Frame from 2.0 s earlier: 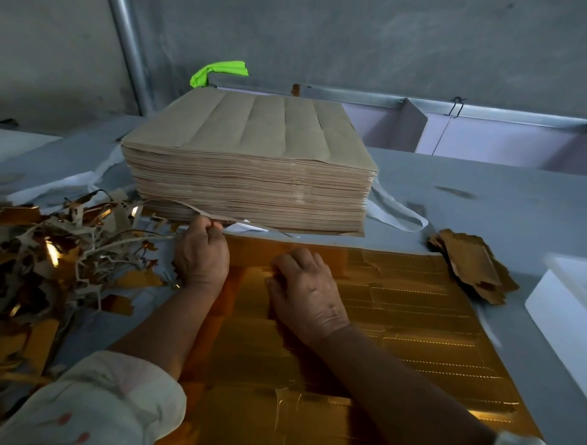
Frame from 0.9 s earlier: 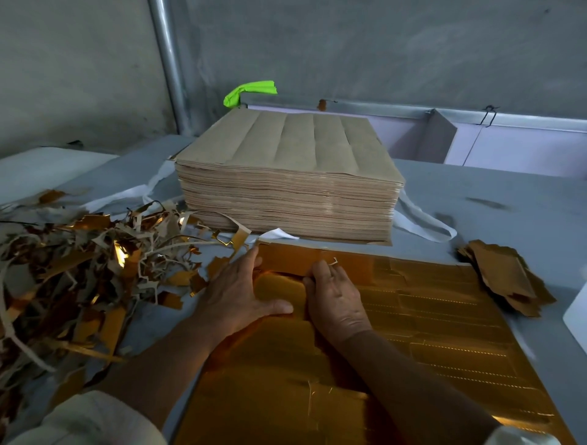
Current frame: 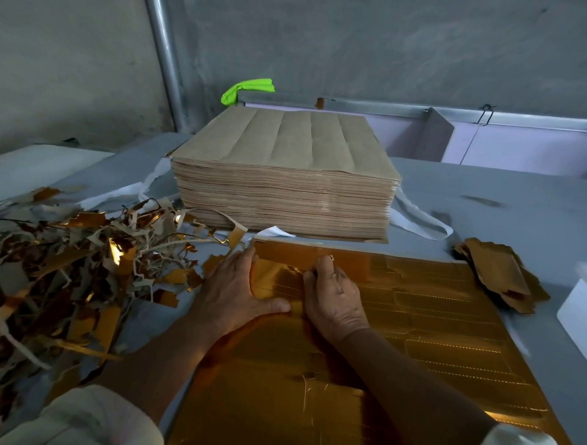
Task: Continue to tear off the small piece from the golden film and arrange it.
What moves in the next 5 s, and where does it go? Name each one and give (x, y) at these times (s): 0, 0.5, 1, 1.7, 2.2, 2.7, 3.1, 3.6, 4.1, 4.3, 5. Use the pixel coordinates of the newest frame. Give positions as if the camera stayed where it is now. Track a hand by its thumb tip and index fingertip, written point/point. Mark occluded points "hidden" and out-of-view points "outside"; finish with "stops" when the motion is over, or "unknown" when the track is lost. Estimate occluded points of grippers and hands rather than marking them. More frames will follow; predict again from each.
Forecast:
golden die-cut piece: (281, 284) (294, 271) (400, 256) (496, 265) hidden hidden hidden hidden hidden hidden hidden
left hand: (291, 306)/(252, 243) (290, 305)/(257, 247) (285, 292)/(258, 251) (284, 290)/(258, 249) (279, 280)/(259, 250) (272, 318)/(261, 280) (278, 379)/(248, 282) (276, 374)/(255, 296) stops
right hand: (306, 269)/(310, 272) (326, 255)/(328, 260) (438, 250)/(431, 254) (533, 277)/(539, 279) (414, 265)/(412, 274) (275, 335)/(290, 307) (283, 335)/(289, 314) (294, 322)/(288, 312) (292, 320)/(289, 306) (289, 322)/(287, 308) (293, 327)/(292, 324)

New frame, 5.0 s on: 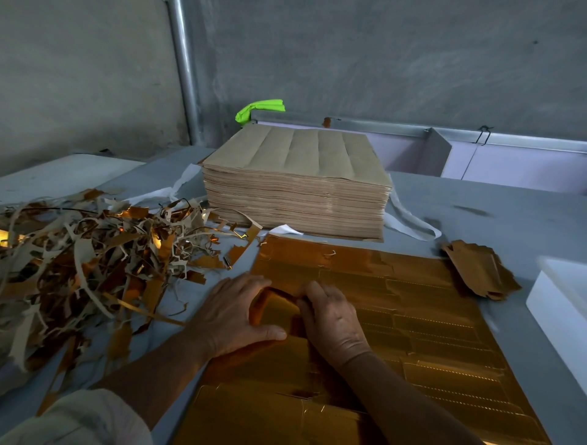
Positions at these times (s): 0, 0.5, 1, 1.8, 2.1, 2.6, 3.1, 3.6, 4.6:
golden die-cut piece: (283, 313) (287, 312) (295, 309) (395, 263) (459, 255) (474, 266) hidden hidden hidden
left hand: (286, 333)/(271, 276) (286, 335)/(268, 272) (284, 333)/(269, 273) (283, 333)/(270, 274) (282, 334)/(269, 275) (285, 331)/(271, 275) (276, 305)/(270, 274) (273, 328)/(271, 283) (255, 411)/(256, 303)
right hand: (300, 298)/(300, 296) (310, 288)/(309, 287) (321, 283)/(319, 282) (425, 258)/(426, 249) (491, 261)/(484, 247) (491, 284)/(502, 258) (309, 315)/(307, 295) (275, 348)/(280, 326) (281, 328)/(280, 327)

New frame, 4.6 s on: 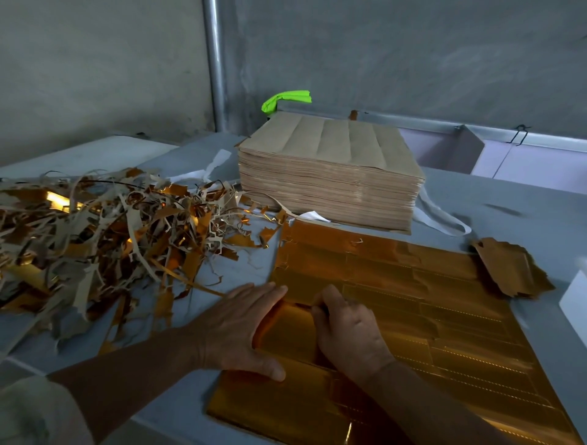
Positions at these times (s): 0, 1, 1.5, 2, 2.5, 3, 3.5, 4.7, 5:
golden die-cut piece: (292, 332) (357, 289) (480, 257) (507, 266) hidden hidden hidden hidden hidden
golden die-cut piece: (278, 402) (278, 402) (278, 402) (278, 402) (278, 402) (278, 402) (270, 414) (362, 302) (368, 306)
right hand: (312, 304)/(311, 303) (382, 270)/(380, 272) (510, 267)/(499, 247) (507, 276)/(525, 259) (303, 366)/(298, 327) (267, 404)/(279, 347) (273, 369)/(282, 358) (376, 280)/(373, 288) (386, 285)/(388, 297)

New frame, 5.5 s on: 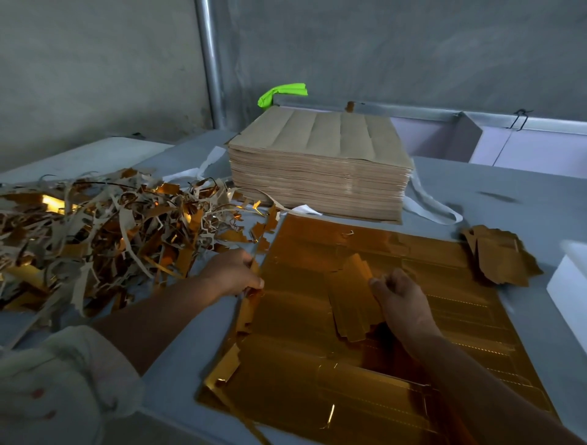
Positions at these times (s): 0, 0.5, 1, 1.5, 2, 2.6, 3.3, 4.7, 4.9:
golden die-cut piece: (354, 298) (354, 297) (354, 299) (353, 300) (353, 301) (351, 305) (350, 305) (370, 275) (382, 269)
long golden waste strip: (244, 317) (226, 235) (204, 162) hidden hidden hidden hidden hidden hidden
heap of foil offcuts: (115, 237) (115, 237) (115, 237) (115, 237) (149, 226) (183, 222) stops
left hand: (261, 282)/(255, 266) (235, 197)/(235, 200) (187, 145)/(173, 139) (279, 245)/(279, 227) (244, 223)/(244, 211) (348, 229)/(345, 224) (298, 200)/(301, 201) (359, 250)/(364, 245) (371, 243)/(374, 239)
right hand: (368, 275)/(373, 286) (369, 275)/(374, 286) (370, 276)/(376, 289) (368, 276)/(375, 287) (370, 276)/(376, 288) (371, 277)/(377, 290) (369, 277)/(374, 288) (398, 254)/(394, 265) (410, 264)/(410, 259)

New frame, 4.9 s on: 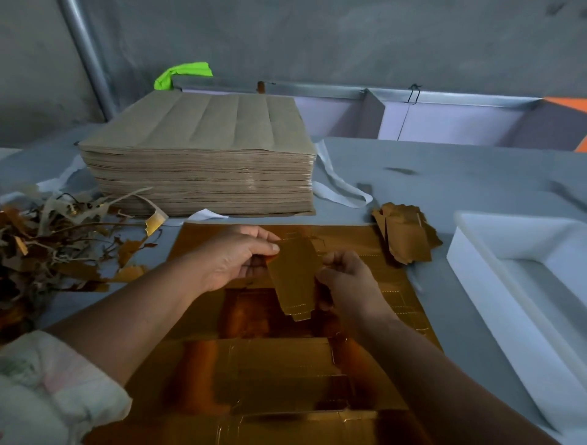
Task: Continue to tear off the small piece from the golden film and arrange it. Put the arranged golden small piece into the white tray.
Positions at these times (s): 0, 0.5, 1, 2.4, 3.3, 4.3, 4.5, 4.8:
stack of golden die-cut pieces: (406, 233) (406, 233) (406, 233) (407, 229) (377, 202) (314, 256) (320, 270) (318, 273)
golden die-cut piece: (295, 273) (400, 232) hidden hidden hidden hidden hidden hidden
left hand: (277, 249)/(281, 243) (219, 228)/(221, 219) (231, 239)/(220, 227) (231, 241)/(220, 228) (227, 235)/(212, 222) (313, 266)/(301, 257) (309, 284)/(307, 271) (320, 283)/(315, 264)
right hand: (321, 266)/(320, 260) (425, 237)/(425, 225) (370, 243)/(397, 221) (400, 223)/(419, 215) (377, 180)/(379, 172) (317, 273)/(312, 247) (321, 289)/(313, 258) (323, 290)/(316, 257)

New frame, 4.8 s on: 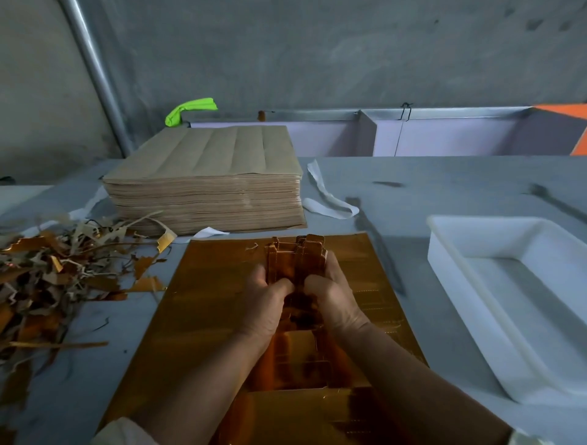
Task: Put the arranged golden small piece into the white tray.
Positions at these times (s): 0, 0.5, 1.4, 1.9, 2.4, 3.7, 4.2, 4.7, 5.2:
stack of golden die-cut pieces: (296, 272) (289, 269) (278, 256) (283, 276) (268, 269) (281, 275) (291, 273) (282, 285) (297, 273)
left hand: (299, 281)/(296, 266) (291, 281)/(293, 272) (276, 268)/(274, 259) (287, 253)/(285, 274) (269, 267)/(264, 260) (295, 282)/(283, 266) (266, 232)/(288, 228) (263, 234)/(284, 235) (285, 255)/(284, 239)
right hand: (301, 286)/(297, 260) (294, 275)/(287, 258) (287, 266)/(292, 259) (296, 272)/(297, 267) (310, 253)/(305, 251) (289, 283)/(290, 261) (304, 282)/(286, 267) (294, 292)/(276, 280) (303, 271)/(306, 260)

